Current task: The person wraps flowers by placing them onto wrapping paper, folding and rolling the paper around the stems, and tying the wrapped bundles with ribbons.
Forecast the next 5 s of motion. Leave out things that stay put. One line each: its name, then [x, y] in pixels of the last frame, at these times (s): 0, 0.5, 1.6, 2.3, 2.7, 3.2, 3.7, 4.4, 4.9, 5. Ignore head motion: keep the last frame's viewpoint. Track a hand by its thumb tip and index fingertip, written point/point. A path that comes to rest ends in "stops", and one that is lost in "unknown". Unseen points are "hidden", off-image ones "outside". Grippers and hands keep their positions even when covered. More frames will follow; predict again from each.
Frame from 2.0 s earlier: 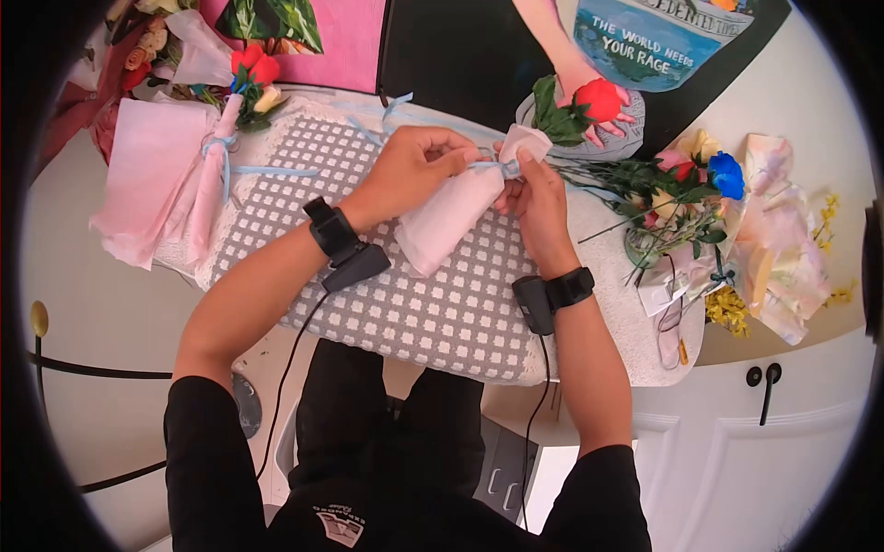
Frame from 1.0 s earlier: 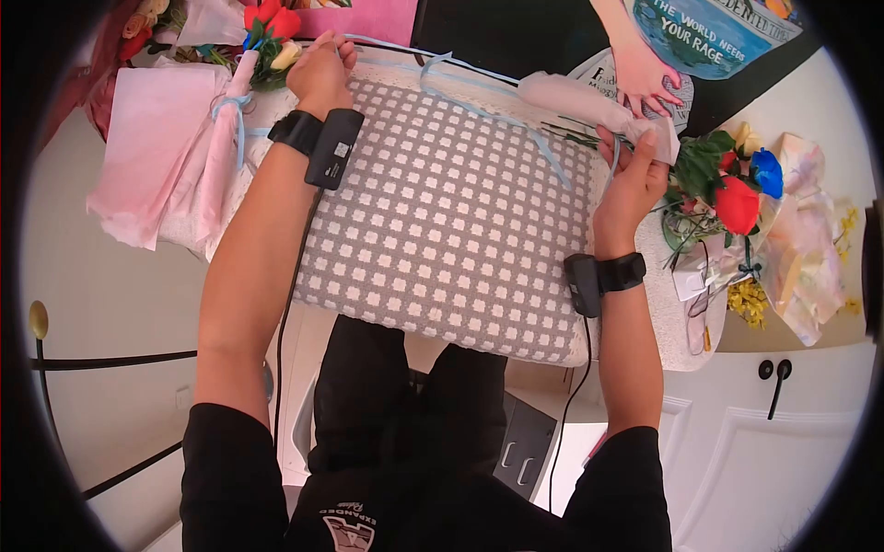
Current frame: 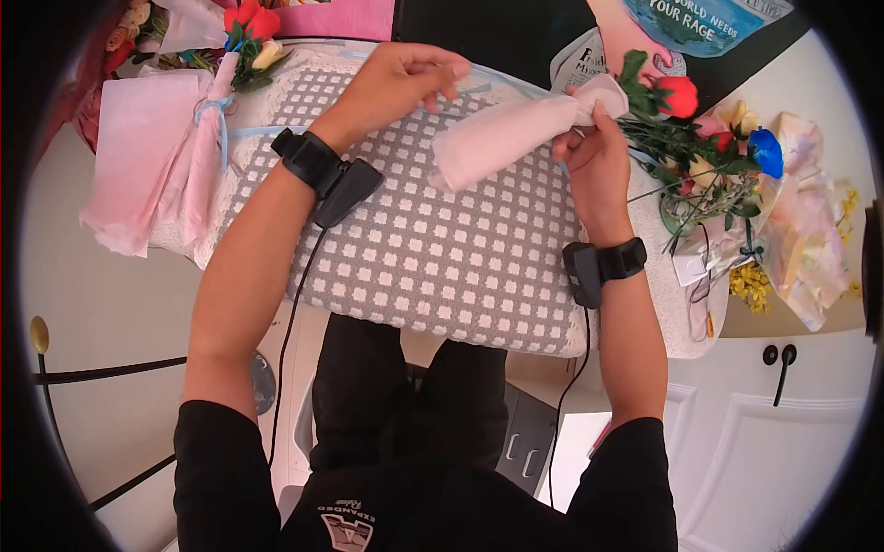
pale pink wrapping paper: [518, 130] [514, 137] [526, 153] [528, 148] [542, 159] [531, 154] [538, 154] [528, 165] stops
red and pink rose bunch: [644, 94] [636, 101] [654, 81] [663, 103] [657, 109] [646, 109] [646, 124] [637, 115] [645, 117] [647, 114]
left hand: [456, 69]/[459, 67] [507, 164]/[517, 109] [488, 115]/[497, 93] [485, 95]/[490, 92] [505, 132]/[510, 90] [485, 93]/[497, 89] [502, 106]/[502, 67] [490, 123]/[493, 110] [483, 108]/[482, 100] [481, 112]/[480, 106]
right hand: [601, 106]/[568, 91] [582, 109]/[554, 82] [574, 115]/[577, 96] [586, 107]/[567, 100] [594, 107]/[569, 109] [585, 111]/[571, 106] [592, 112]/[589, 106] [566, 116]/[573, 113] [573, 114]/[578, 112] [575, 115]/[581, 114]

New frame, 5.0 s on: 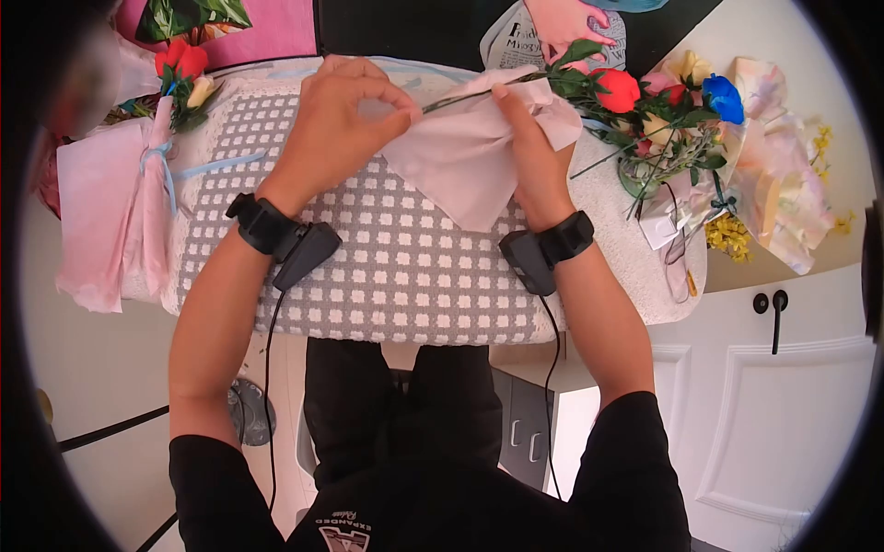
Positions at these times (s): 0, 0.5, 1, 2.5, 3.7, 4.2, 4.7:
pale pink wrapping paper: [467, 149] [472, 151] [456, 137] [450, 77] [418, 83] [393, 63] [92, 106]
red and pink rose bunch: [577, 77] [559, 67] [443, 10] [642, 69] [652, 64] stops
left hand: [403, 109]/[401, 103] [415, 138]/[408, 130] [394, 79]/[401, 90] [581, 107]/[576, 77] [317, 55]/[330, 49] [284, 40]/[296, 50] [55, 196]/[63, 187]
right hand: [503, 92]/[511, 91] [498, 94]/[502, 94] [498, 92]/[492, 89] [488, 109]/[492, 75] [510, 91]/[500, 83] [524, 77]/[503, 71] [518, 84]/[498, 83]

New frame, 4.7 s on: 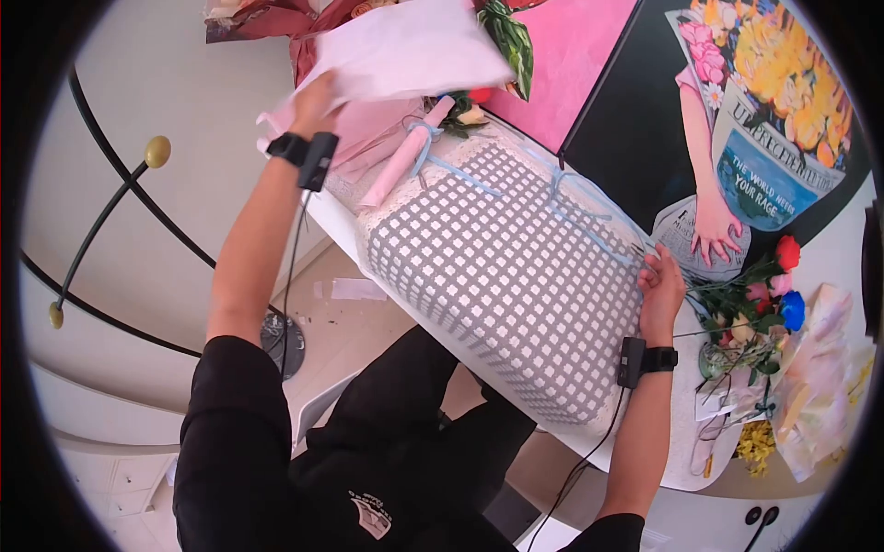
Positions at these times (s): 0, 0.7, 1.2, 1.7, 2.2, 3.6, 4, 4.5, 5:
pale pink wrapping paper: [407, 50] [399, 130] stops
pink wrapping paper: [405, 155] [405, 155] [424, 123] [421, 140] [604, 236] [604, 262] [634, 227] [630, 238] [629, 241]
red rose bunch: [470, 97] [470, 97] [463, 84] [488, 49] [710, 218] [708, 265] [729, 303] [731, 292] [727, 286]
light blue ribbon: [424, 130] [424, 130] [429, 123] [447, 103] [638, 229] [589, 217] [573, 199] [566, 181] [572, 184]
left hand: [330, 68]/[338, 70] [345, 91]/[324, 67] [425, 141]/[415, 114] [446, 109]/[446, 98] [633, 223]/[643, 214] [568, 157]/[575, 169] [558, 145]/[568, 149] [550, 143]/[545, 137] [555, 140]/[549, 124]
right hand: [669, 253]/[657, 247] [660, 253]/[648, 248] [658, 252]/[648, 247] [655, 251]/[645, 248] [677, 249]/[653, 238] [673, 253]/[648, 251] [692, 259]/[673, 251] [693, 263]/[670, 260] [686, 257]/[665, 257]

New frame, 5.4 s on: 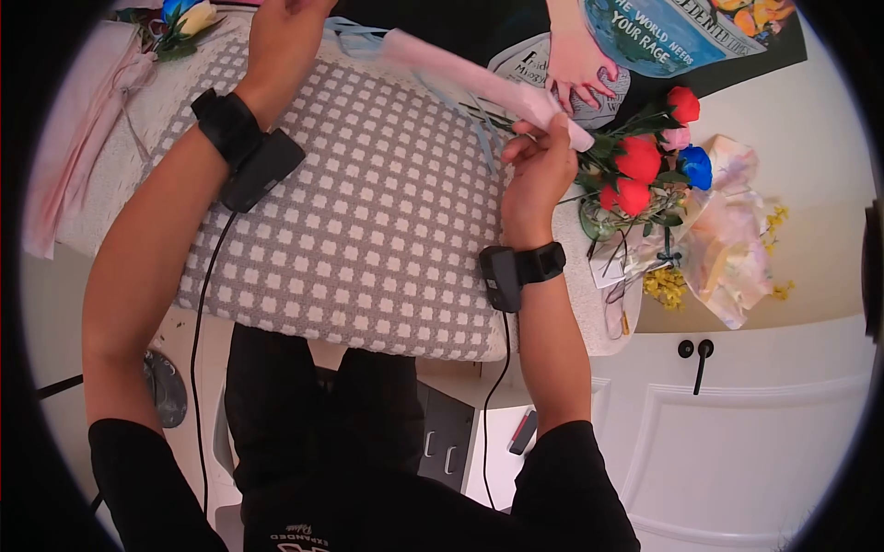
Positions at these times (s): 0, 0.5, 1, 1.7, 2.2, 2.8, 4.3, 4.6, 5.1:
pink wrapping paper: [483, 83] [452, 105] [446, 108] [444, 142] [446, 128] [442, 139] [438, 130] [440, 129] [423, 121]
red rose bunch: [616, 163] [589, 134] [591, 127] [582, 122] [594, 133] [589, 127] [590, 133] [609, 136] [593, 125]
light blue ribbon: [354, 39] [324, 30] stops
left hand: outside [407, 89]/[415, 76] [407, 84]/[414, 72] [419, 97]/[425, 76] [403, 78]/[421, 64] [413, 98]/[424, 72] [386, 50]/[377, 58] [377, 47]/[367, 49] [366, 44]/[371, 14]
right hand: [570, 119]/[534, 113] [548, 112]/[509, 115] [527, 117]/[505, 113] [534, 118]/[529, 99] [527, 126]/[533, 105] [539, 111]/[530, 90] [569, 120]/[545, 101] [582, 121]/[566, 103] [562, 118]/[553, 109]

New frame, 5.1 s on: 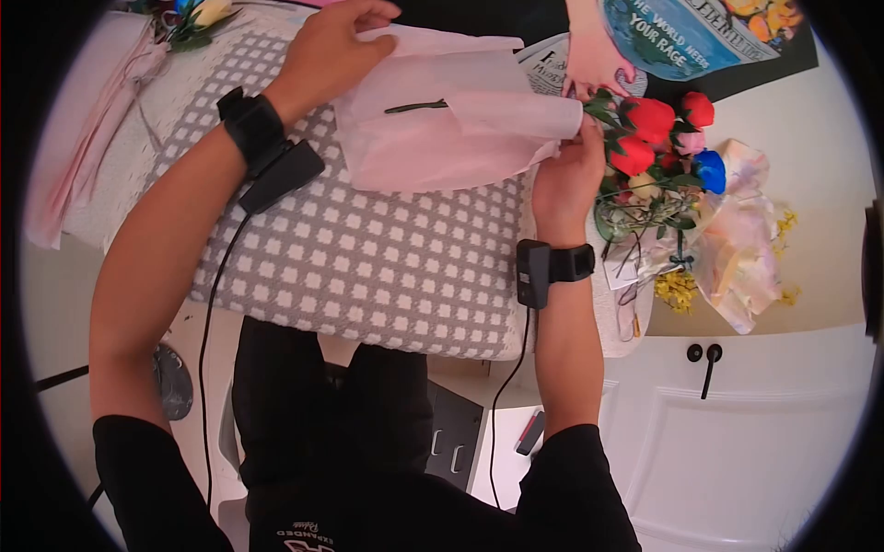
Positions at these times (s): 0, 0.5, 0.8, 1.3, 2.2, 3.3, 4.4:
pink wrapping paper: [445, 119] [452, 141] [452, 134] [420, 119] [405, 78] stops
red rose bunch: [613, 127] [603, 126] [613, 133] [622, 139] [680, 175] [679, 178] [638, 134]
left hand: [388, 39]/[393, 10] [417, 121]/[456, 100] [436, 88]/[436, 92] [410, 51]/[404, 69] [378, 26]/[360, 43] [378, 28]/[361, 47] [376, 34]/[361, 50]
right hand: [582, 119]/[574, 110] [569, 123]/[558, 111] [583, 125]/[569, 116] [600, 127]/[589, 123] [652, 143]/[653, 136] [635, 129]/[617, 120] [581, 127]/[582, 126]

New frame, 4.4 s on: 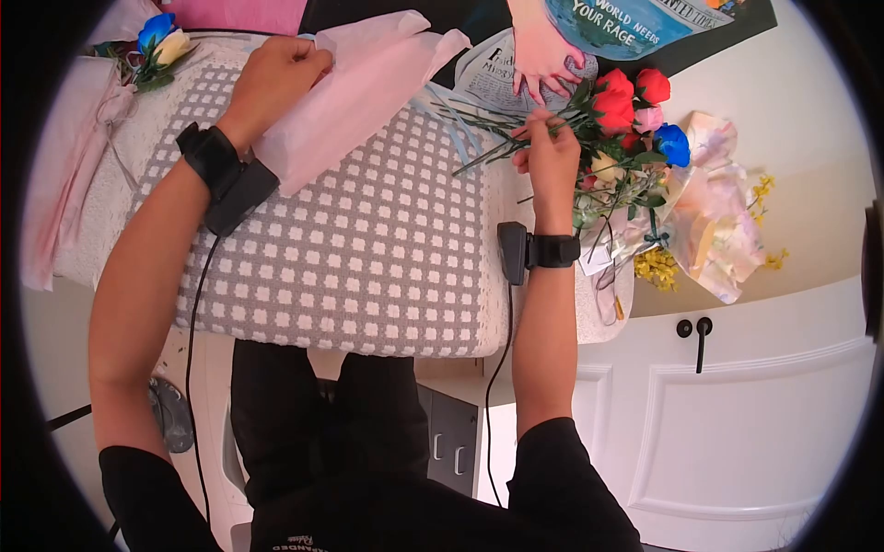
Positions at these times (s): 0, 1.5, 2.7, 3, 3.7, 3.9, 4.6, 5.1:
pink wrapping paper: [354, 97] [358, 102] [356, 104] [356, 105] [364, 105] [373, 98] [386, 116] [388, 120]
red rose bunch: [583, 116] [609, 129] [609, 121] [603, 124] stops
left hand: [321, 55]/[310, 72] [326, 58]/[311, 75] [327, 62]/[315, 75] [328, 63]/[317, 76] [337, 52]/[337, 63] [340, 42]/[348, 50] [345, 66]/[352, 65] [330, 45]/[334, 35]
right hand: [531, 117]/[534, 117] [574, 125]/[588, 121] [605, 132]/[591, 119] [608, 135]/[595, 124] [616, 141]/[615, 158] [582, 111]/[584, 122] [429, 140]/[424, 133] [459, 131]/[443, 130]

